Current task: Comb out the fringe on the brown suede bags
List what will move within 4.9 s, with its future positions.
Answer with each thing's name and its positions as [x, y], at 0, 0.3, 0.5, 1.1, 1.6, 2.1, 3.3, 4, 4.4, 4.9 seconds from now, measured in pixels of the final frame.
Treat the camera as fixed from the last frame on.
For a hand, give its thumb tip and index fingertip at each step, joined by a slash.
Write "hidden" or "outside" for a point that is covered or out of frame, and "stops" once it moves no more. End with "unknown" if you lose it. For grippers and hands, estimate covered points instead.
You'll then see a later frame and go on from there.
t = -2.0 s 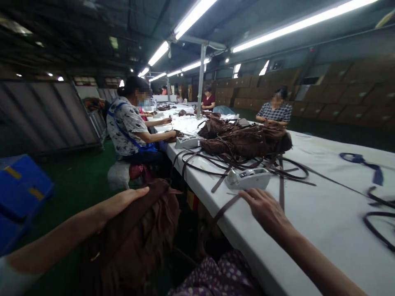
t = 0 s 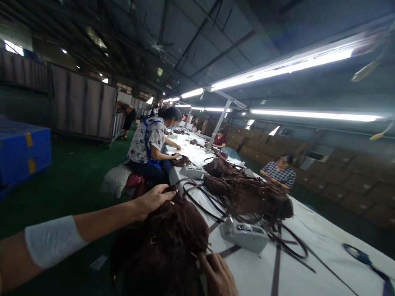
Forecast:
brown suede fringed bag: [162, 244] [155, 222] [153, 252] [152, 239] [148, 246] [152, 240] [159, 276] [123, 282] outside outside
white comb: [199, 256] [185, 242] [170, 226] [197, 252] [186, 250] [207, 263] [187, 290] [168, 257] [128, 285] [169, 278]
left hand: [179, 189]/[177, 192] [164, 180]/[163, 180] [178, 203]/[176, 196] [165, 185]/[163, 184] [163, 204]/[160, 202] [158, 206]/[156, 200] [150, 250]/[147, 248] [123, 246]/[122, 249] [125, 259]/[126, 261] unknown

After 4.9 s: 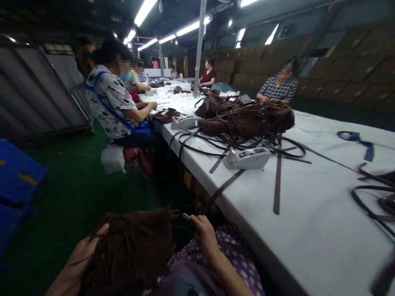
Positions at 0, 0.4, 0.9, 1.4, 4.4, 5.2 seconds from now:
brown suede fringed bag: [136, 257] [132, 257] [134, 256] hidden [147, 246] [144, 249]
white comb: [187, 217] [157, 244] [129, 239] [189, 220] hidden [198, 222]
right hand: [193, 227]/[186, 223] [162, 249]/[158, 244] [147, 241]/[141, 227] [197, 228]/[191, 223] [204, 233]/[201, 226] [203, 232]/[199, 220]

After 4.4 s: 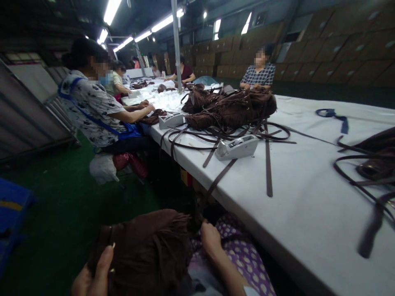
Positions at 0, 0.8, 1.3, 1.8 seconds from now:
left hand: [115, 245]/[115, 245] [111, 231]/[116, 231] [127, 232]/[130, 229] [118, 237]/[122, 237]
right hand: [204, 228]/[201, 222] [203, 227]/[198, 216] [171, 235]/[161, 217] unknown

